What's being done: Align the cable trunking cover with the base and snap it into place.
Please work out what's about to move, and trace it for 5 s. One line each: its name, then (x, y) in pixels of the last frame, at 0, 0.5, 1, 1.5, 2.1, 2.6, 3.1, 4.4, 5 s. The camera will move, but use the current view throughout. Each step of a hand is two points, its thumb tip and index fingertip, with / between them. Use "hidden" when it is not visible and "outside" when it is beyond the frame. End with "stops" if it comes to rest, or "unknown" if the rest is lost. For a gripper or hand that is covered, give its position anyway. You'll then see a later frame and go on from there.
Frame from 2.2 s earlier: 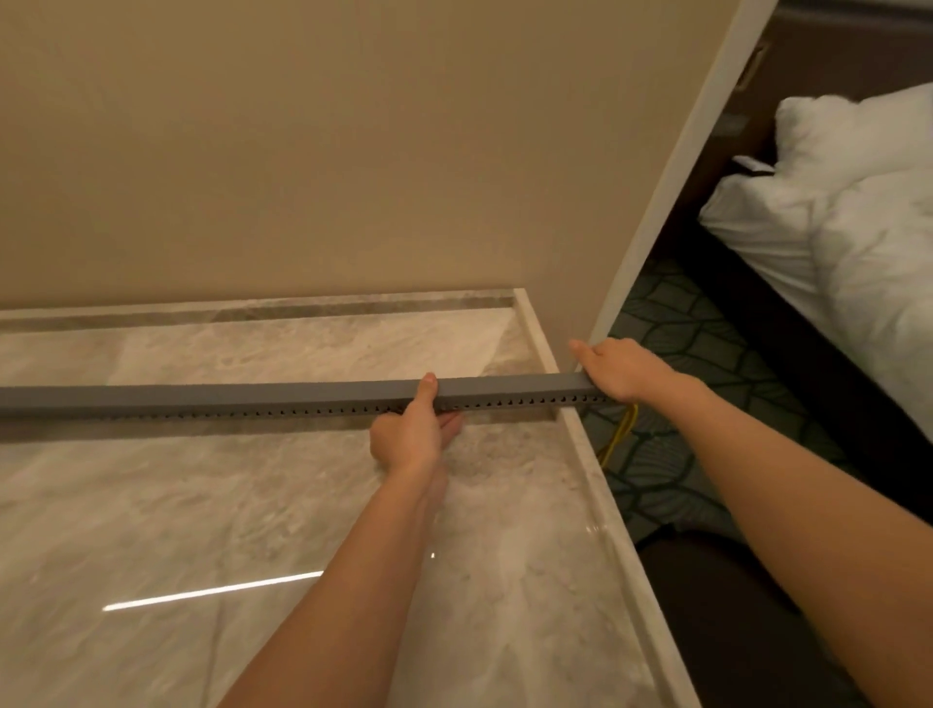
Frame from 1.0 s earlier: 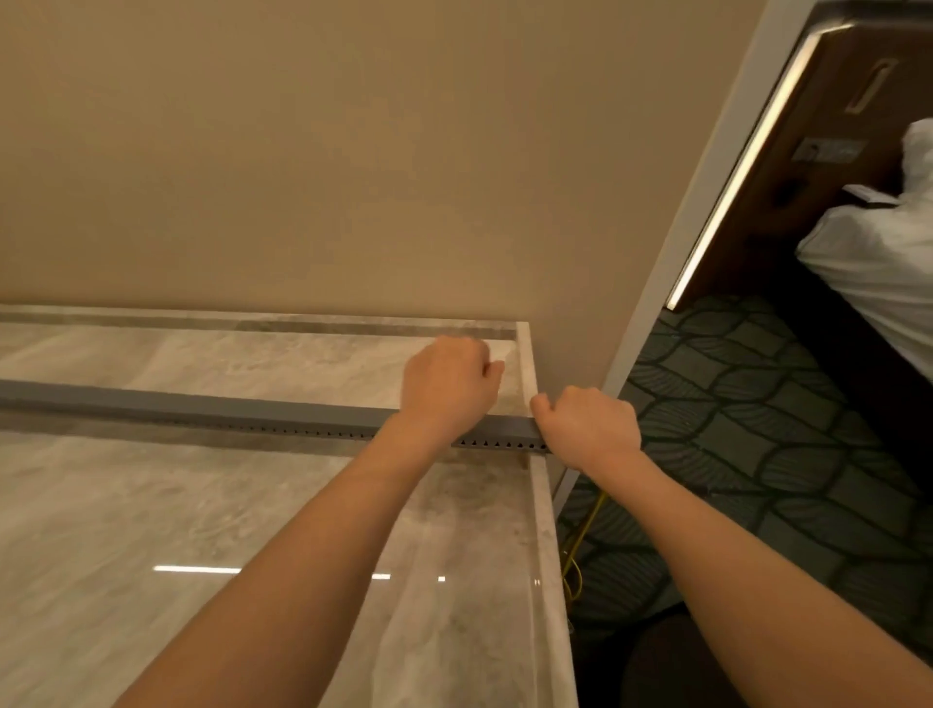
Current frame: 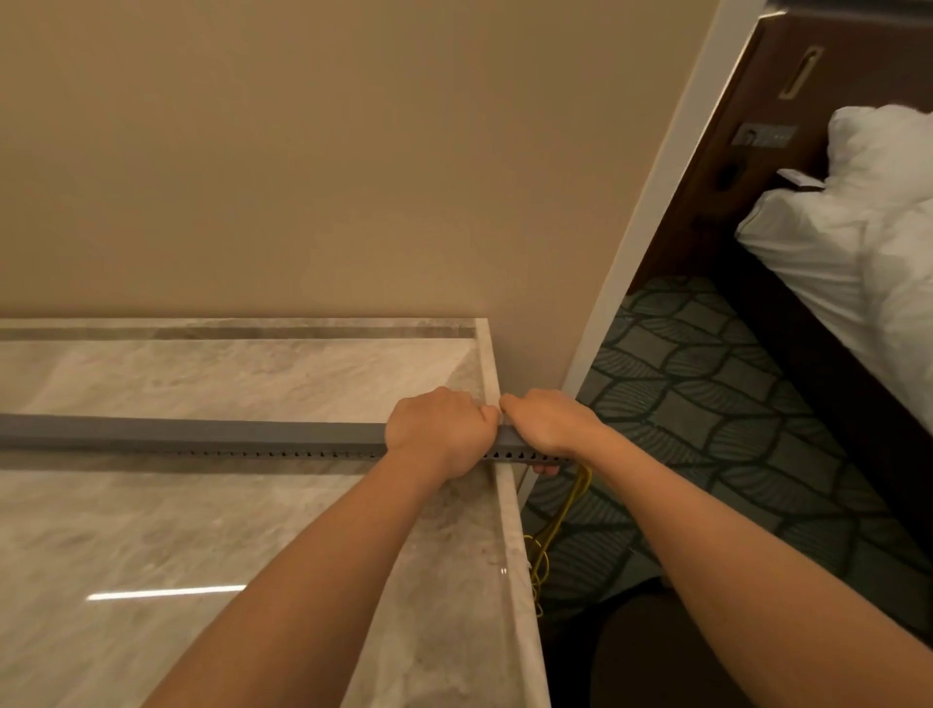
grey slotted cable trunking with cover: (233, 436) (238, 440) (237, 461) (235, 474) (211, 435) (166, 410) (167, 402) (214, 318) (214, 318)
left hand: (481, 397)/(456, 430) (482, 395)/(462, 434) (482, 399)/(460, 425) (487, 403)/(462, 437) (482, 408)/(467, 424) (486, 437)/(462, 422) (317, 424)/(334, 401) (6, 443)/outside unknown
right hand: (502, 392)/(514, 440) (505, 407)/(517, 424) (507, 408)/(519, 421) (524, 413)/(533, 444) (504, 404)/(508, 424) (483, 387)/(502, 380) (410, 433)/(401, 406) (126, 396)/(130, 344) unknown

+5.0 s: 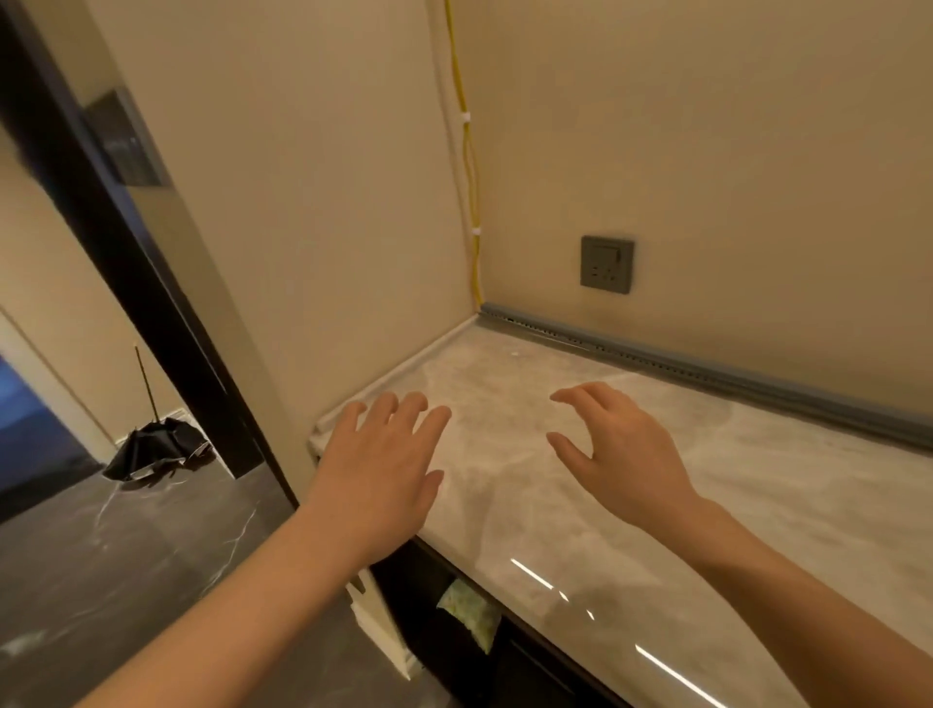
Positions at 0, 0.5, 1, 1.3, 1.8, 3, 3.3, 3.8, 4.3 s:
grey slotted cable trunking with cover: (729, 385) (729, 385) (729, 385) (701, 422) (714, 441) (713, 433) (710, 431) (718, 426) (731, 430)
left hand: (451, 459)/(454, 396) (431, 375)/(432, 339) (479, 347)/(473, 317) (492, 318)/(489, 295) (496, 332)/(494, 303) (512, 327)/(499, 298) (513, 329)/(499, 300) (512, 328)/(501, 303) (508, 323)/(504, 310)
right hand: (550, 431)/(553, 396) (504, 352)/(510, 331) (516, 346)/(525, 317) (523, 344)/(528, 315) (525, 324)/(528, 311) (520, 327)/(522, 312) (520, 319)/(521, 307) (578, 320)/(559, 329) (577, 324)/(567, 322)

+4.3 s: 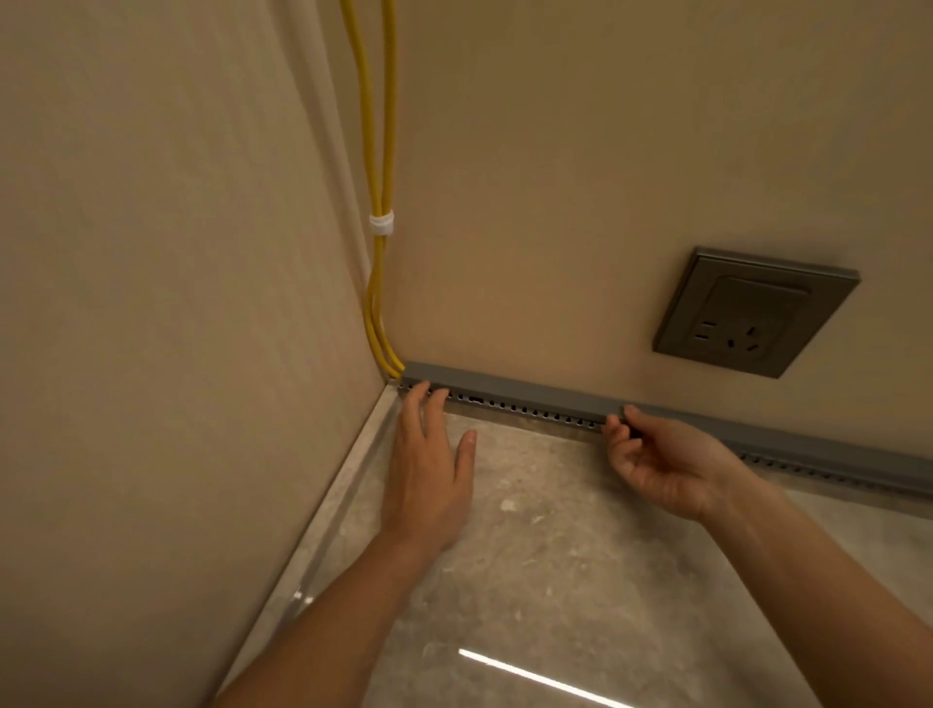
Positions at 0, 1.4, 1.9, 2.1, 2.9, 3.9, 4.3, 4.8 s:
grey slotted cable trunking with cover: (707, 436) (794, 450) (732, 438) (726, 439) (733, 444) (728, 437) (729, 448) (738, 446)
left hand: (469, 425)/(447, 387) (506, 399)/(508, 393) (508, 382)/(531, 418) (573, 396)/(605, 434) (674, 409)/(721, 449) (685, 414)/(669, 455) (754, 437)/(745, 451) (730, 435)/(717, 450)
right hand: (612, 408)/(605, 417) (723, 430)/(703, 457) (721, 442)/(718, 433) (715, 440)/(724, 434) (727, 432)/(735, 454) (835, 459)/(825, 470) (819, 453)/(800, 457) (837, 451)/(849, 477)

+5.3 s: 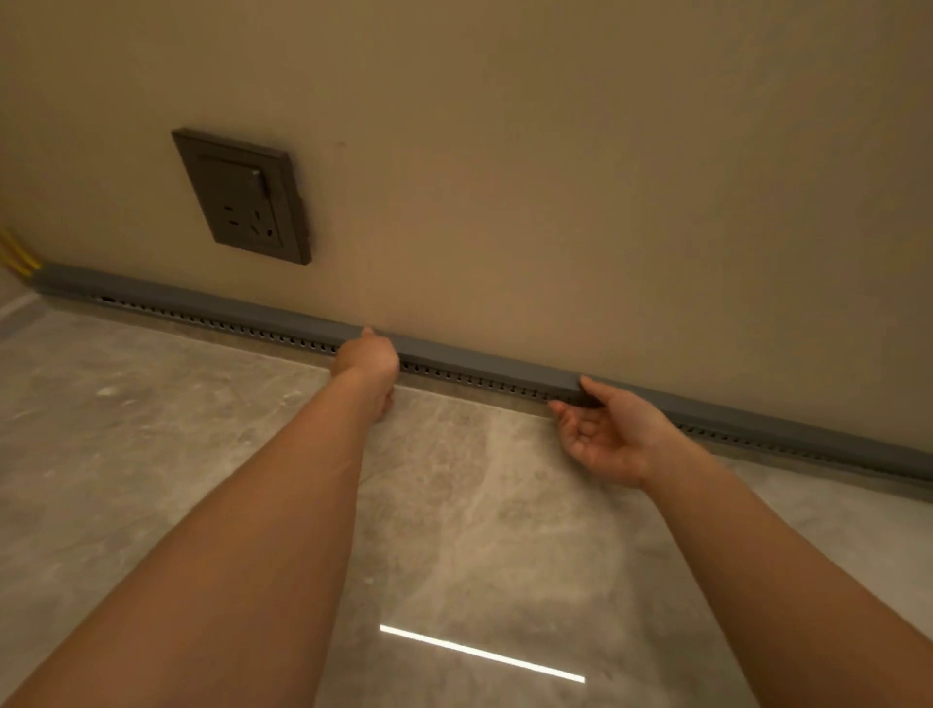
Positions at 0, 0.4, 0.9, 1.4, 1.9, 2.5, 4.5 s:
grey slotted cable trunking with cover: (488, 372) (491, 373) (490, 372) (511, 375) (501, 373) (533, 381) (666, 409)
left hand: (365, 338)/(369, 349) (363, 328)/(375, 363) (525, 374)/(555, 402) (528, 371)/(561, 399) (531, 402)/(548, 390) (533, 373)/(552, 388) (650, 420)/(614, 392)
right hand: (568, 378)/(550, 403) (580, 382)/(562, 393) (571, 387)/(572, 389) (577, 380)/(572, 392) (687, 411)/(688, 436) (717, 424)/(721, 424) outside

